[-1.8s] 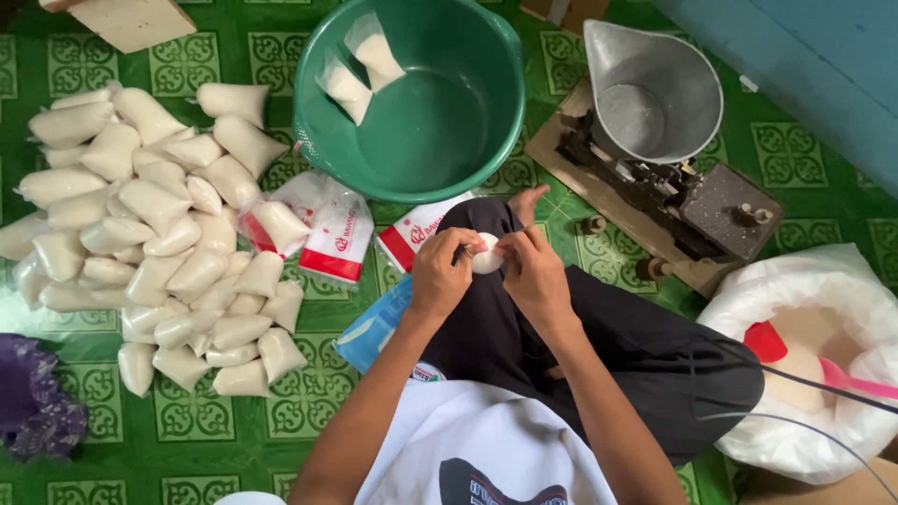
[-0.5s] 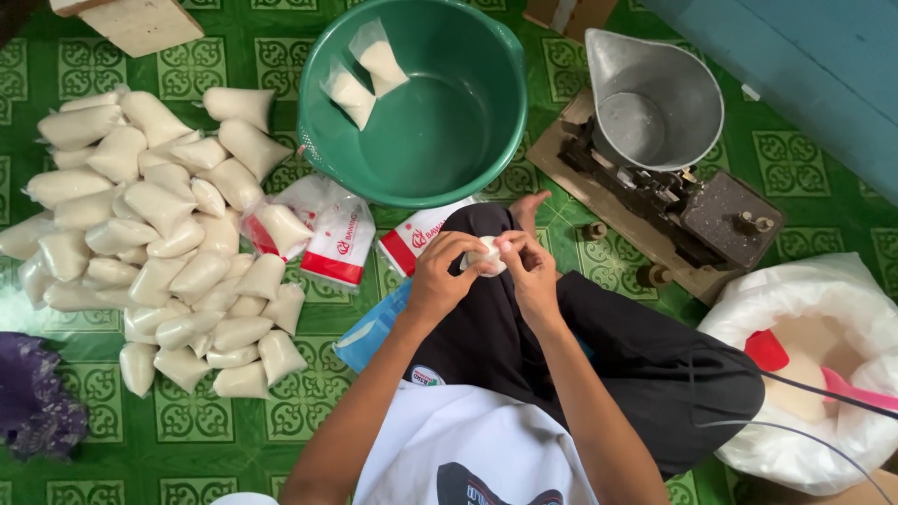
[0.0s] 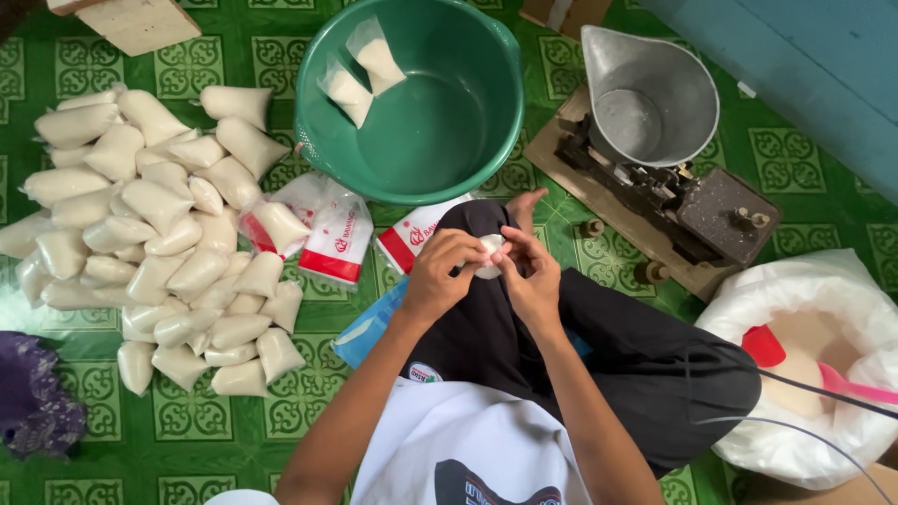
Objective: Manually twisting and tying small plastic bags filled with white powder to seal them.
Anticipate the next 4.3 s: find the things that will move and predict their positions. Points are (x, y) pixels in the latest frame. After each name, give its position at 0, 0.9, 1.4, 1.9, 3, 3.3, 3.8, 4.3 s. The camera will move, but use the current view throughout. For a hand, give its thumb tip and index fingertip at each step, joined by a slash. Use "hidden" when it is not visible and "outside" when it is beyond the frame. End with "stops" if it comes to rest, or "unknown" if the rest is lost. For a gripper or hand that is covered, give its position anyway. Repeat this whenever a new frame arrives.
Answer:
small plastic bag of white powder: (488, 257) (486, 262) (489, 242) stops
left hand: (487, 256)/(484, 262) (475, 258)/(476, 278) (492, 226)/(484, 230) (492, 231)/(478, 212) (492, 229)/(481, 217) (487, 230)/(476, 206) stops
right hand: (491, 257)/(501, 236) (495, 252)/(498, 254) (493, 226)/(493, 219) (490, 224)/(489, 223) (490, 233)/(489, 224) (493, 228)/(491, 220) (491, 230)/(490, 219) (500, 225)/(492, 230)

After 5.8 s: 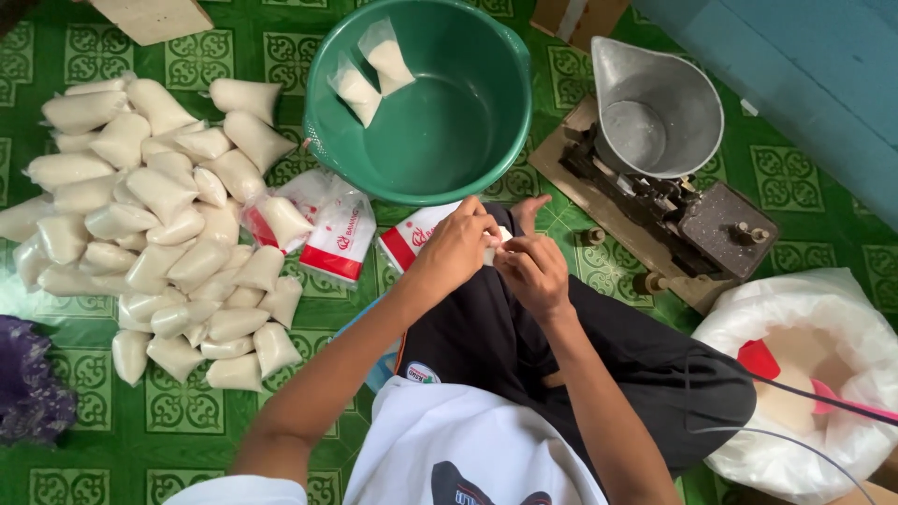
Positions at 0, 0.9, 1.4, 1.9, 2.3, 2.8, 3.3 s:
small plastic bag of white powder: (495, 245) (496, 242) (498, 241) (497, 243) (491, 241) (469, 223) (381, 227)
left hand: (494, 240)/(491, 243) (484, 247)/(482, 246) (489, 232)/(486, 228) (510, 227)/(488, 229) (494, 275)/(484, 219) (445, 235)/(442, 207) (317, 236)/(355, 214)
right hand: (501, 244)/(506, 261) (504, 245)/(506, 251) (518, 248)/(505, 254) (516, 246)/(503, 253) (503, 246)/(514, 246) (531, 293)/(533, 292) (537, 307)/(538, 307)

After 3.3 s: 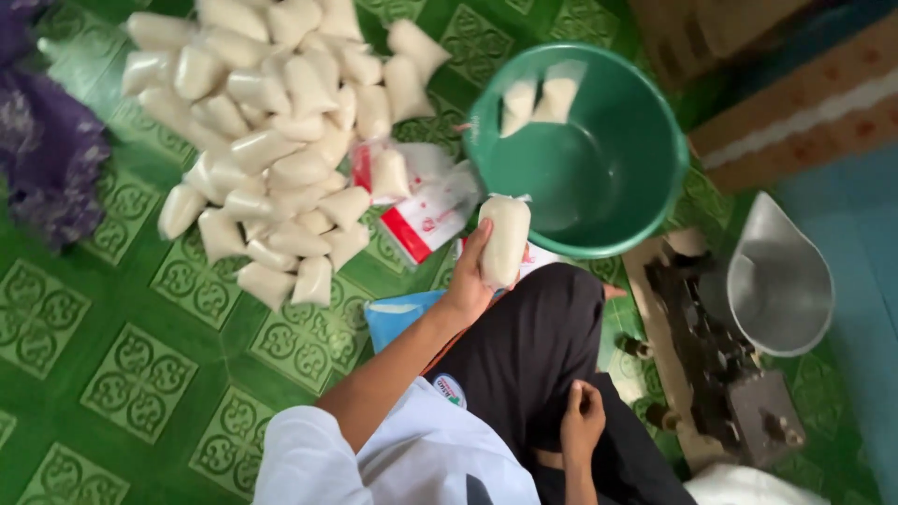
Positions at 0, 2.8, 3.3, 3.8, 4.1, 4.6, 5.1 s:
small plastic bag of white powder: (502, 241) (346, 162) stops
small plastic bag of white powder: (518, 105) (531, 96) (559, 82) (629, 169) (674, 266) (741, 424) outside
left hand: (483, 223)/(516, 223) (526, 90)/(523, 77) (562, 76)/(556, 77) (650, 143)/(641, 143) (706, 244)/(709, 244) (851, 481)/(881, 480) outside

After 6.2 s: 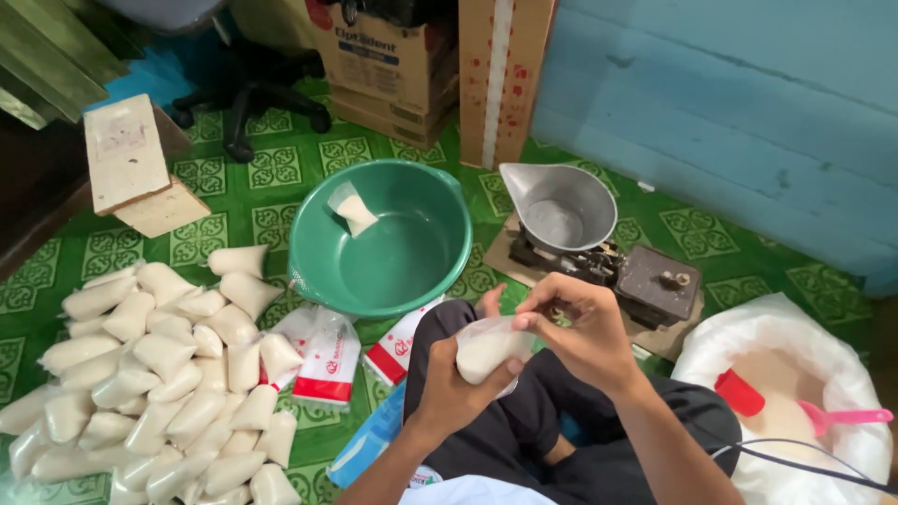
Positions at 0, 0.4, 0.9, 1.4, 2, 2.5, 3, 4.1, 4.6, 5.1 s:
small plastic bag of white powder: (490, 351) (484, 363) (498, 397) (533, 417) (528, 349) (531, 347) (503, 382) (492, 376) (497, 398) (518, 414)
left hand: (514, 367)/(509, 339) (513, 380)/(509, 350) (520, 418)/(515, 390) (549, 446)/(545, 412) (549, 368)/(538, 336) (545, 397)/(513, 316) (524, 426)/(516, 390) (518, 392)/(508, 377) (523, 413)/(510, 392) (528, 439)/(525, 413)
right hand: (518, 323)/(526, 316) (484, 332)/(504, 325) (481, 337)/(527, 348) (547, 350)/(600, 352) (607, 350)/(594, 301) (552, 354)/(516, 328) (516, 342)/(503, 319) (501, 363)/(506, 323) (469, 357)/(518, 354) (507, 379)/(563, 355)

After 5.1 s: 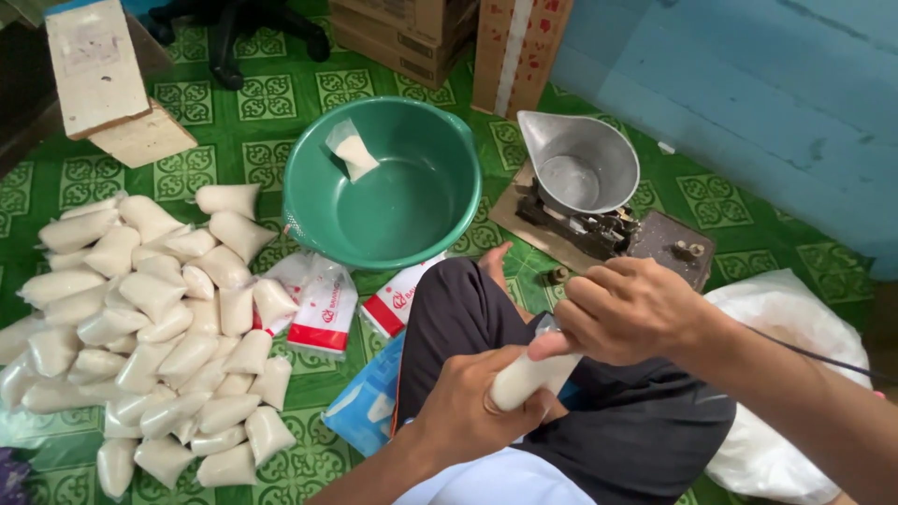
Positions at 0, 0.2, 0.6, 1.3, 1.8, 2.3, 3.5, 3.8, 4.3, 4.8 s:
small plastic bag of white powder: (530, 376) (520, 362) (497, 319) (462, 292) (462, 295) (469, 304) (465, 311) (465, 319) (469, 333) (474, 345)
left hand: (540, 401)/(538, 375) (533, 378)/(533, 337) (511, 335)/(491, 326) (449, 287)/(445, 280) (468, 308)/(455, 258) (461, 303)/(447, 291) (452, 303)/(440, 302) (458, 306)/(442, 304) (446, 321)/(441, 324) (443, 335)/(442, 340)
right hand: (522, 340)/(584, 319) (516, 317)/(564, 317) (534, 310)/(525, 263) (472, 278)/(475, 283) (469, 283)/(470, 285) (479, 284)/(472, 286) (478, 310)/(487, 291) (485, 317)/(492, 317) (483, 324)/(495, 323) (496, 338)/(492, 331)

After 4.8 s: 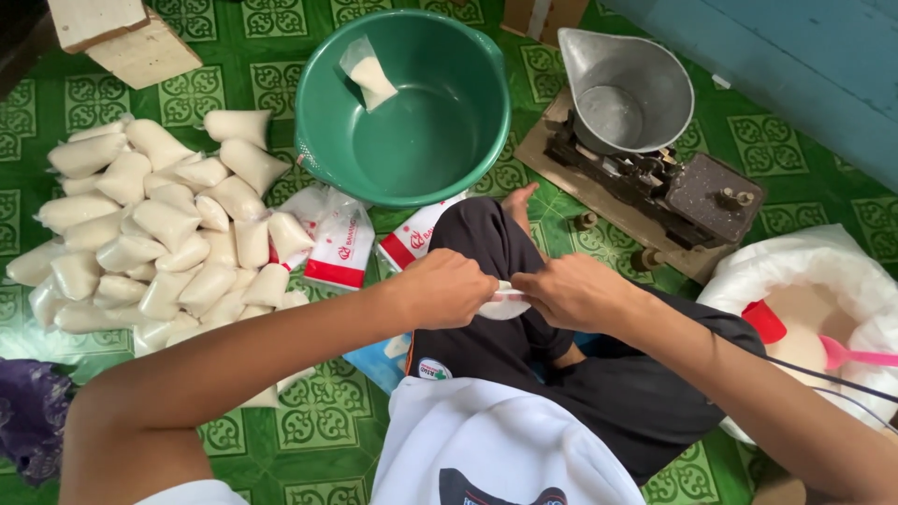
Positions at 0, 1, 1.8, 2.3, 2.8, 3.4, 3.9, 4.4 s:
small plastic bag of white powder: (504, 302) (505, 287) (514, 286) (525, 285) (565, 287) (754, 281) outside (802, 460)
left hand: (472, 291)/(470, 295) (486, 278)/(474, 280) (515, 274)/(522, 303) (525, 294)/(524, 312) (551, 293)/(547, 308) (737, 277)/(698, 269) outside/(879, 369) (771, 428)/(703, 407)
right hand: (527, 294)/(522, 286) (520, 290)/(531, 295) (527, 275)/(531, 293) (534, 289)/(533, 305) (571, 293)/(563, 307) (717, 295)/(728, 307) (841, 326)/(806, 344) (742, 349)/(743, 343)

